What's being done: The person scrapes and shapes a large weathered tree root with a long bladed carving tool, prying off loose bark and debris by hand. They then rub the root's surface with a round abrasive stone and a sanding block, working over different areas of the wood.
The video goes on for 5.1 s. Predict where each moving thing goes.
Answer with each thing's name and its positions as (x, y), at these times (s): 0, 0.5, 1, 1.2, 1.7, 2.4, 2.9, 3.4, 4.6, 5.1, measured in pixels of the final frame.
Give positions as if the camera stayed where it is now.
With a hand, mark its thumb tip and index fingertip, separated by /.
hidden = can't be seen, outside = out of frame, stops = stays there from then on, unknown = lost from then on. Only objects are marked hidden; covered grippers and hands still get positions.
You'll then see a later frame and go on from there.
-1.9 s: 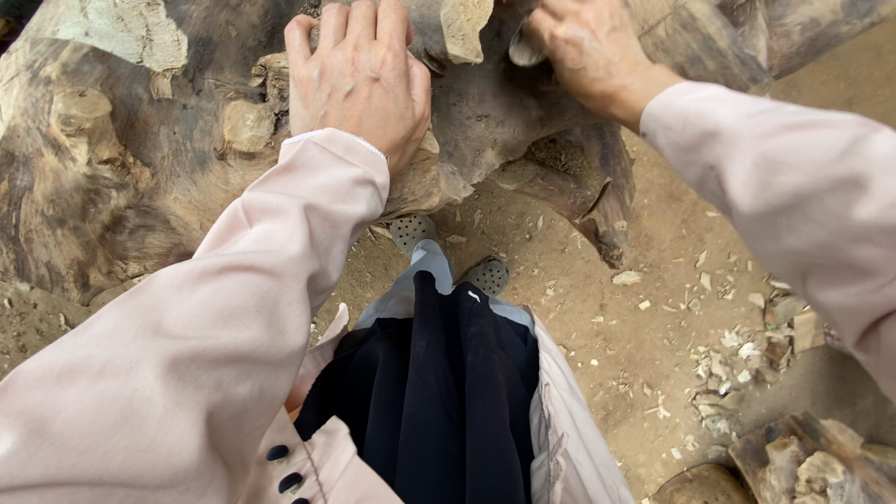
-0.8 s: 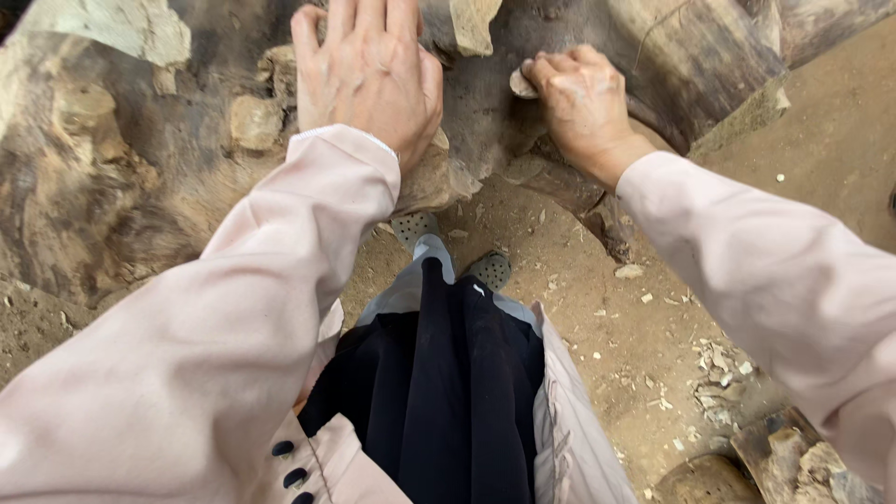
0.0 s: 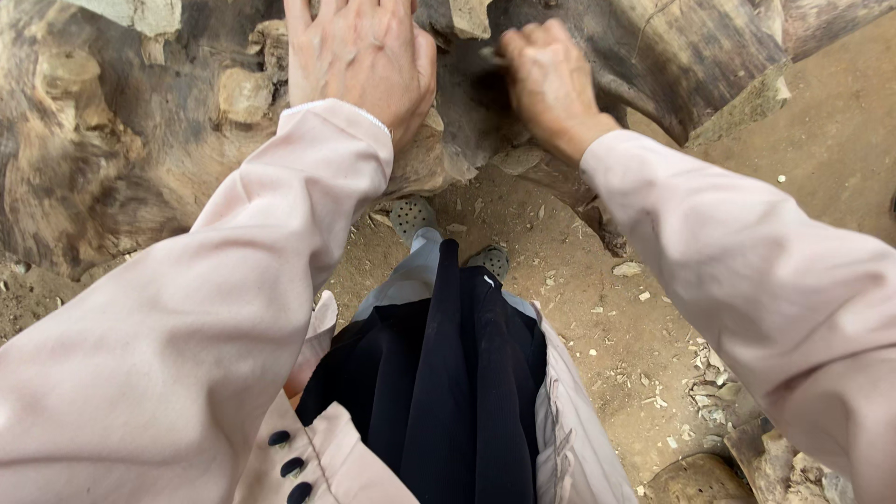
round maroon sanding disc with a pale patterned back: (496, 56) (461, 122) outside outside outside outside outside outside outside outside
right hand: (504, 66)/(502, 65) (471, 123)/(465, 106) outside outside outside (381, 6)/outside outside outside outside outside

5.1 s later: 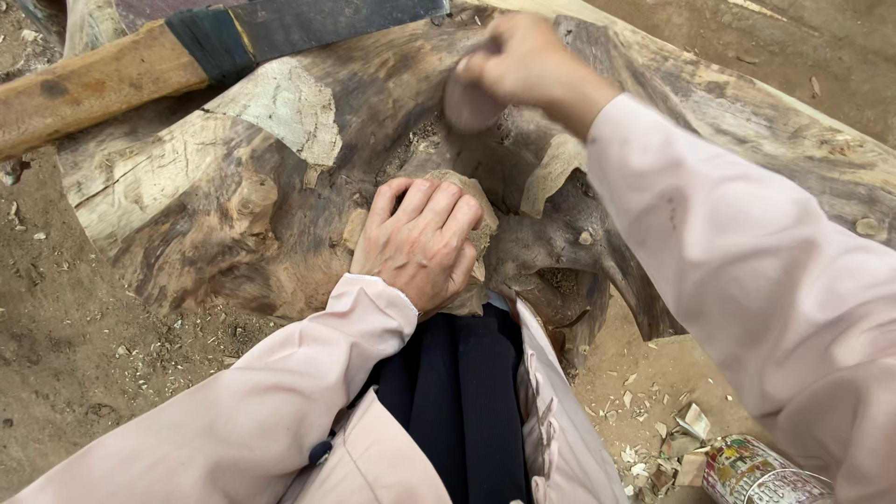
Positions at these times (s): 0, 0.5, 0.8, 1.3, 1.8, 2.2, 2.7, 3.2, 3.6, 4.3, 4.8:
round maroon sanding disc with a pale patterned back: (473, 98) (520, 48) (526, 46) (509, 44) (541, 81) (603, 86) (704, 140) (602, 172) (616, 110) (667, 127) (709, 146)
left hand: (464, 242)/(466, 217) (466, 236)/(471, 207) (468, 247)/(468, 217) (463, 244)/(468, 218) (459, 244)/(464, 218) (456, 238)/(464, 221) (502, 226)/(515, 210) (516, 205)/(535, 153) (518, 209)/(535, 159) (565, 150)/(557, 110) (571, 150)/(556, 111)
right hand: (488, 55)/(500, 43) (512, 29)/(525, 36) (524, 22)/(540, 25) (511, 25)/(522, 11) (538, 80)/(551, 78) (580, 84)/(593, 92) (707, 125)/(725, 108) (619, 191)/(620, 183) (645, 133)/(640, 136) (673, 116)/(664, 118) (695, 171)/(693, 135)

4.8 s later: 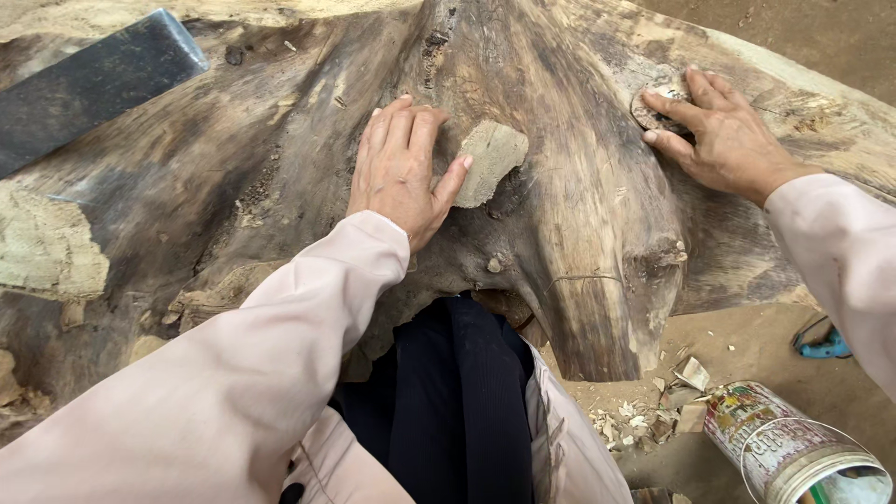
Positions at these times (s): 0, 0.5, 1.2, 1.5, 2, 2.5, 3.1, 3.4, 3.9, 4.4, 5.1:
round maroon sanding disc with a pale patterned back: (664, 109) (652, 59) (642, 37) (667, 80) (663, 48) (648, 31) (572, 21) (576, 79) (527, 15) (543, 28) (566, 119)
left hand: (465, 159)/(441, 113) (461, 162)/(434, 116) (457, 166)/(433, 120) (455, 169)/(434, 124) (537, 133)/(510, 79) (535, 137)/(508, 84) (537, 133)/(512, 77) (528, 126)/(510, 79) (522, 119)/(507, 75) (521, 114)/(509, 80) (495, 136)/(458, 76)
right hand: (647, 142)/(645, 95) (644, 98)/(643, 63) (627, 68)/(631, 39) (637, 90)/(640, 63) (638, 81)/(642, 55) (639, 55)/(640, 32) (550, 28)/(549, 8) (572, 82)/(564, 63) (523, 14)/(536, 21) (545, 36)/(552, 43) (579, 130)/(571, 110)

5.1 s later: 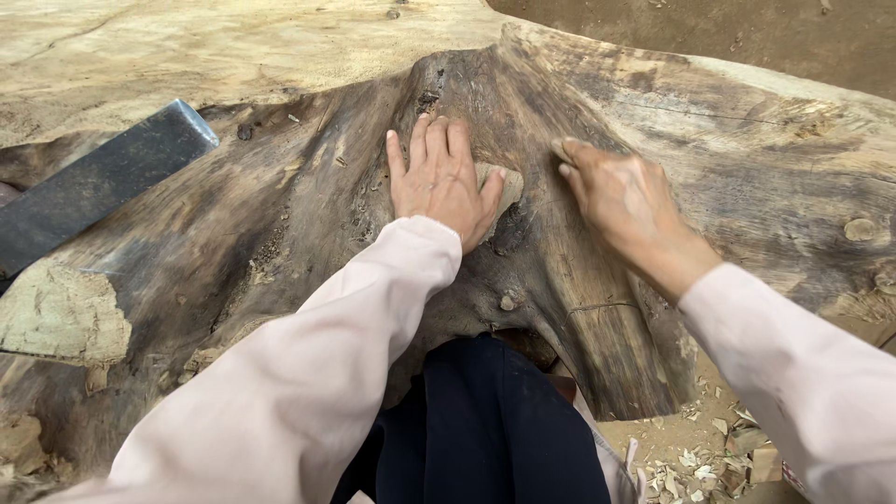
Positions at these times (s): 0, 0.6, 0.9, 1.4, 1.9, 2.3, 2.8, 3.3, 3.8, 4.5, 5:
round maroon sanding disc with a pale patterned back: (564, 150) (569, 162) (556, 111) (589, 190) (573, 180) (573, 184) (560, 137) (564, 160) (515, 154) (500, 122) (487, 130)
left hand: (496, 173)/(454, 123) (491, 198)/(457, 145) (492, 197)/(458, 146) (488, 193)/(457, 147) (487, 195)/(459, 147) (486, 197)/(459, 152) (483, 191)/(455, 147) (481, 194)/(455, 150) (474, 189)/(454, 150) (464, 223)/(438, 184) (467, 223)/(439, 190)
right hand: (579, 158)/(569, 141) (565, 173)/(572, 136) (539, 120)/(557, 108) (558, 196)/(572, 161) (547, 197)/(561, 163) (543, 194)/(573, 176) (548, 161)/(565, 146) (543, 177)/(563, 161) (514, 155)/(524, 158) (520, 130)/(520, 144) (502, 129)/(492, 119)

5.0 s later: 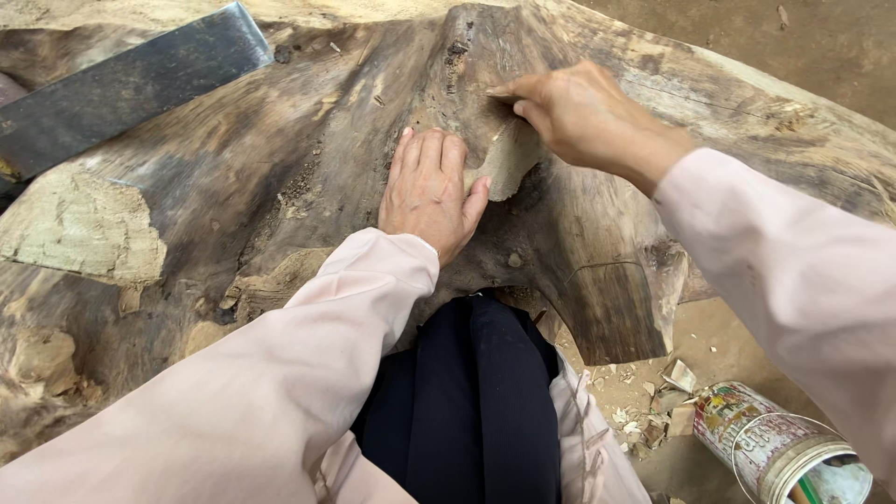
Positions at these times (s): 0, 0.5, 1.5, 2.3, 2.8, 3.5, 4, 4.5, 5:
round maroon sanding disc with a pale patterned back: (504, 94) (481, 55) (600, 144) (570, 207) (550, 225) (630, 227) (588, 176) (548, 128) (556, 116)
left hand: (485, 182)/(462, 146) (479, 182)/(457, 152) (467, 186)/(447, 163) (466, 176)/(445, 159) (467, 174)/(446, 154) (463, 165)/(448, 147) (447, 164)/(427, 146) (442, 173)/(422, 153) (442, 179)/(422, 158)
right hand: (520, 94)/(509, 84) (478, 61)/(470, 51) (610, 147)/(601, 138) (557, 241)/(566, 196) (534, 258)/(542, 221) (631, 231)/(634, 232) (599, 192)/(597, 202) (575, 153)/(558, 148) (582, 135)/(564, 127)

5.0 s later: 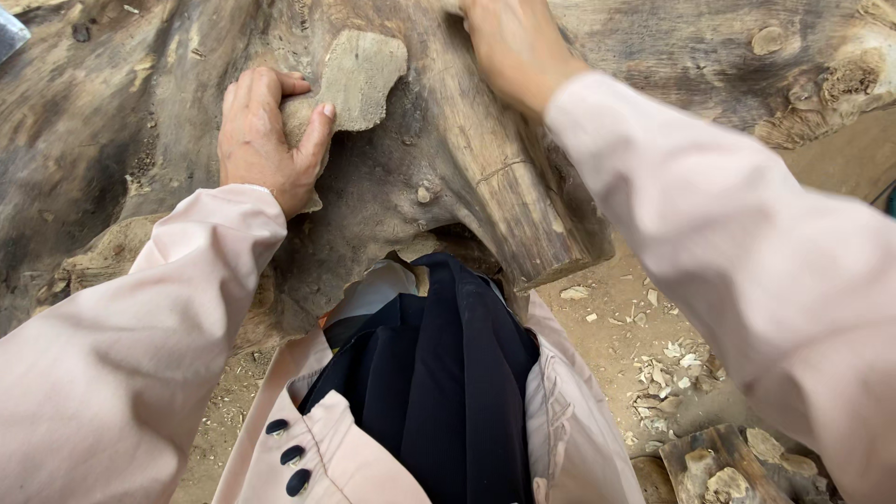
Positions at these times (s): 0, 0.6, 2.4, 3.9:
round maroon sanding disc with a pale patterned back: (455, 7) (542, 41) hidden (355, 251)
left hand: (325, 111)/(297, 92) (322, 118)/(296, 98) (303, 221)/(268, 183) (250, 226)/(260, 193)
right hand: (491, 21)/(470, 19) (552, 40)/(555, 49) (584, 154)/(592, 162) (340, 241)/(342, 225)

